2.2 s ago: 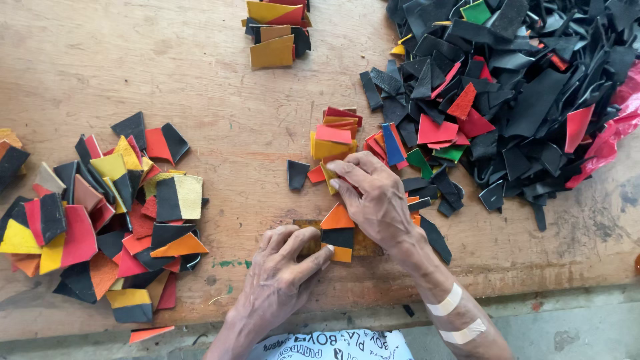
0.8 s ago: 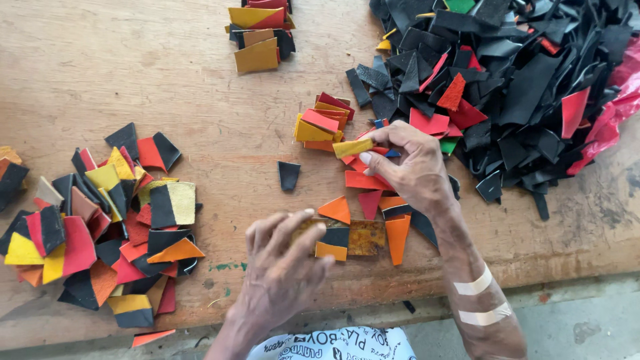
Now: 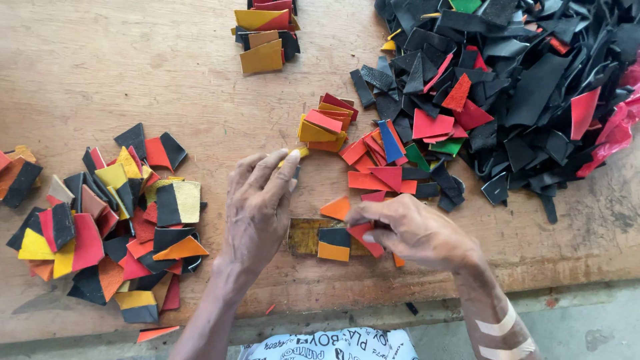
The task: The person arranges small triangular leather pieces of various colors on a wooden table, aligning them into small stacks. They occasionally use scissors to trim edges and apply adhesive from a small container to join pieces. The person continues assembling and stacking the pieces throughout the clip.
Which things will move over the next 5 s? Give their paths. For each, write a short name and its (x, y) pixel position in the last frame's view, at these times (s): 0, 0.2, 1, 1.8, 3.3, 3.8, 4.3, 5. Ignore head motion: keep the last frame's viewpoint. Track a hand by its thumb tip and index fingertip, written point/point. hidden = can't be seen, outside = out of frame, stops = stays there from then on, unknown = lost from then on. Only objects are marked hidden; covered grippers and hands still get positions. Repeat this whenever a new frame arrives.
black and orange leather piece: (334, 244) (334, 244) (337, 242) (335, 242) (263, 143) (241, 191) (260, 66) (271, 54)
red leather piece: (366, 238) (360, 212) (338, 217) (335, 220) (278, 143) (265, 178) (257, 74) (250, 59)
black and cream leather piece: (178, 203) (178, 203) (178, 203) (178, 203) (178, 203) (178, 203) (178, 203) (171, 190)
left hand: (293, 184)/(296, 153) (311, 230)/(314, 209) (326, 267)/(324, 235) (331, 257)/(318, 231) (275, 216)/(244, 184) (236, 204)/(231, 172) (265, 223)/(262, 195) (270, 228)/(276, 218)
right hand: (369, 239)/(351, 221) (369, 216)/(357, 200) (335, 202)/(332, 188) (346, 221)/(349, 210) (288, 147)/(285, 135) (251, 171)/(245, 159) (262, 76)/(262, 57) (179, 200)/(156, 174)

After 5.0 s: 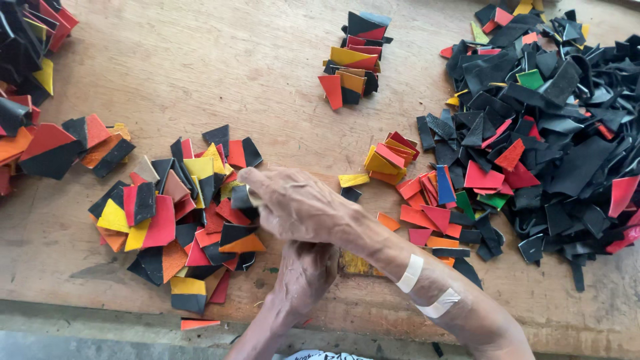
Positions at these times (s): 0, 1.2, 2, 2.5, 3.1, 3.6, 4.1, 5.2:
yellow leather strip: (353, 180) (353, 180) (353, 180) (353, 180) (353, 180) (353, 180) (353, 180) (389, 247)
black and cream leather piece: (243, 196) (368, 254) (382, 266) (391, 271) (391, 271) (391, 271) (391, 271) (388, 278)
stained rectangular plate: (360, 264) (393, 273) (399, 270) (404, 272) stops
left hand: (329, 246)/(337, 237) (360, 249)/(363, 237) (376, 272)/(375, 236) (373, 293)/(385, 240) (370, 279)/(374, 232) (363, 279)/(375, 239) (355, 229)/(355, 201) (378, 300)/(381, 255)
right hand: (262, 207)/(246, 180) (401, 296)/(414, 253) (411, 297)/(425, 253) (412, 299)/(425, 256) (477, 265)/(480, 249) (485, 259)/(486, 240) (488, 251)/(495, 235) (413, 255)/(409, 245)

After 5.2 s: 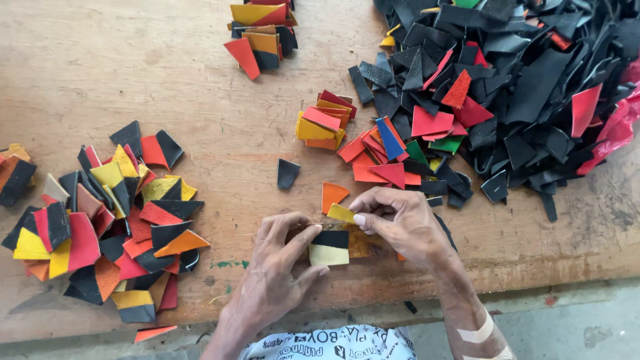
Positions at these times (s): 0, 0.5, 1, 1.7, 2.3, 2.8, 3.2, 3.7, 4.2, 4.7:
black and orange leather piece: (265, 51) (265, 51) (265, 51) (265, 51) (265, 51) (265, 51) (265, 51) (265, 51) (265, 38) hidden
red leather piece: (243, 57) (243, 57) (243, 57) (243, 57) (243, 57) (243, 57) (243, 57) (243, 57) (265, 56) (240, 48)
yellow leather strip: (342, 214) (330, 223) (329, 225) (326, 234) (324, 241) (289, 207) (252, 32) (329, 70) (310, 80) (266, 73)
black and cream leather piece: (329, 248) (329, 246) (328, 249) (314, 241) (302, 235) (271, 209) (255, 2) (344, 45) (320, 54) (266, 48)
stained rectangular plate: (352, 243) (352, 243) (352, 243) (335, 234) (321, 231) stops
left hand: (323, 272)/(318, 226) (321, 275)/(321, 255) (315, 259)/(298, 238) (313, 265)/(310, 255) (305, 236)/(298, 203) (280, 220)/(231, 182) (240, 182)/(215, 151) (241, 50)/outside (257, 51)/(245, 49) (242, 141)/(230, 113)
right hand: (357, 219)/(353, 210) (341, 223)/(336, 212) (339, 223)/(340, 210) (356, 214)/(349, 203) (326, 233)/(328, 213) (299, 217)/(290, 202) (249, 41)/(248, 16) (335, 77)/(341, 52) (321, 86)/(333, 72) (269, 85)/(272, 22)

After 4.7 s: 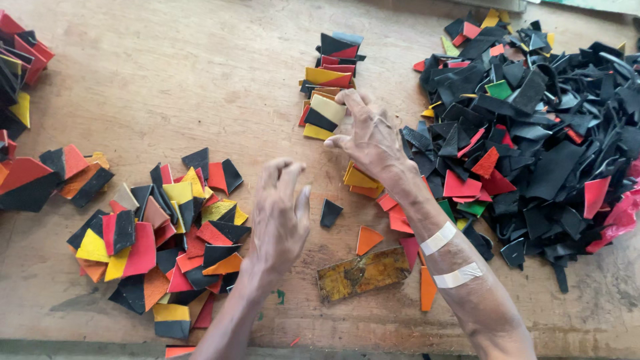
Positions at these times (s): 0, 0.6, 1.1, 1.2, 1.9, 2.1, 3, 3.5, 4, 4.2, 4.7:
yellow leather strip: (318, 132) (311, 132) (319, 115) (320, 111) (326, 128) stops
black and cream leather piece: (325, 113) (311, 114) (316, 98) (313, 96) (327, 108) stops
red and black leather piece: (224, 176) (224, 176) (224, 176) (224, 176) (269, 165) (338, 226) (382, 294) (382, 294) (382, 294) (382, 294) (388, 292)
stained rectangular plate: (363, 274) (363, 274) (363, 274) (363, 274) (363, 274) (363, 274) (375, 285) stops
left hand: (304, 191)/(300, 167) (301, 220)/(302, 197) (300, 220)/(303, 200) (298, 223)/(302, 201) (294, 224)/(290, 211) (314, 260)/(303, 220) (352, 310)/(358, 259) (352, 308)/(357, 259) (353, 308)/(358, 258) (353, 308)/(358, 259) (364, 292)/(363, 263)
right hand: (328, 145)/(341, 99) (316, 138)/(324, 127) (313, 123)/(325, 107) (312, 123)/(323, 108) (279, 170)/(282, 159) (357, 220)/(353, 203) (382, 320)/(392, 276) (380, 321)/(393, 271) (378, 320)/(390, 277) (379, 321)/(390, 277) (385, 317)/(401, 274)

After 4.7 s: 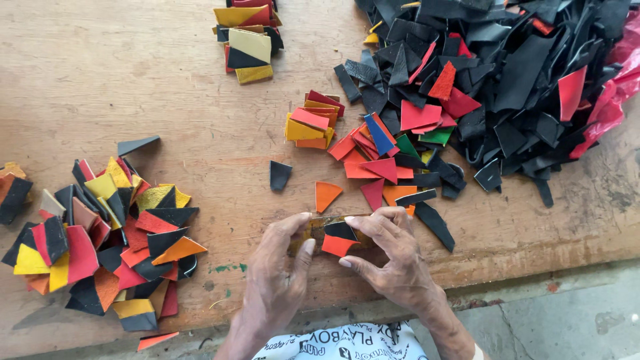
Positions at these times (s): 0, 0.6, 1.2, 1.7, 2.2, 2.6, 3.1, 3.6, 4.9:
red and black leather piece: (339, 239) (337, 232) (336, 232) (350, 229) (557, 215) outside outside outside (547, 249)
black-handled scissors: hidden hidden hidden hidden outside outside outside outside (556, 276)
left hand: (310, 243)/(303, 214) (329, 252)/(326, 220) (329, 256)/(318, 211) (352, 247)/(350, 217) (548, 232)/(568, 212) outside outside outside (565, 289)/(555, 264)
right hand: (342, 265)/(351, 218) (342, 262)/(355, 213) (346, 249)/(350, 211) (359, 262)/(368, 217) (574, 245)/(598, 213) outside outside outside (474, 322)/(481, 283)

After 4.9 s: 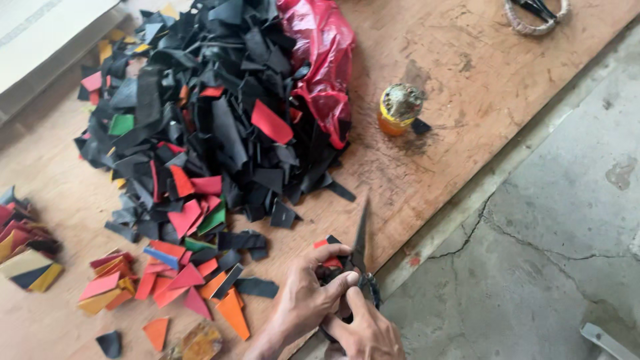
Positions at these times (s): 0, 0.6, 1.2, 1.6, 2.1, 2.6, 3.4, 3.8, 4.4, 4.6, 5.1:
red and black leather piece: (329, 252) (192, 320) (183, 331) outside outside outside outside outside outside outside outside
black-handled scissors: (359, 262) (233, 311) (240, 328) (230, 343) (206, 357) (219, 340) (226, 333) (222, 338) (227, 330) (227, 331) (261, 300)
left hand: (352, 278)/(347, 256) (216, 341)/(201, 288) (187, 344)/(179, 315) outside/(96, 353) outside outside outside outside outside outside outside
right hand: (336, 342)/(316, 308) outside outside outside outside outside outside outside (220, 356)/(233, 354) outside/(234, 359) (246, 323)/(267, 316)

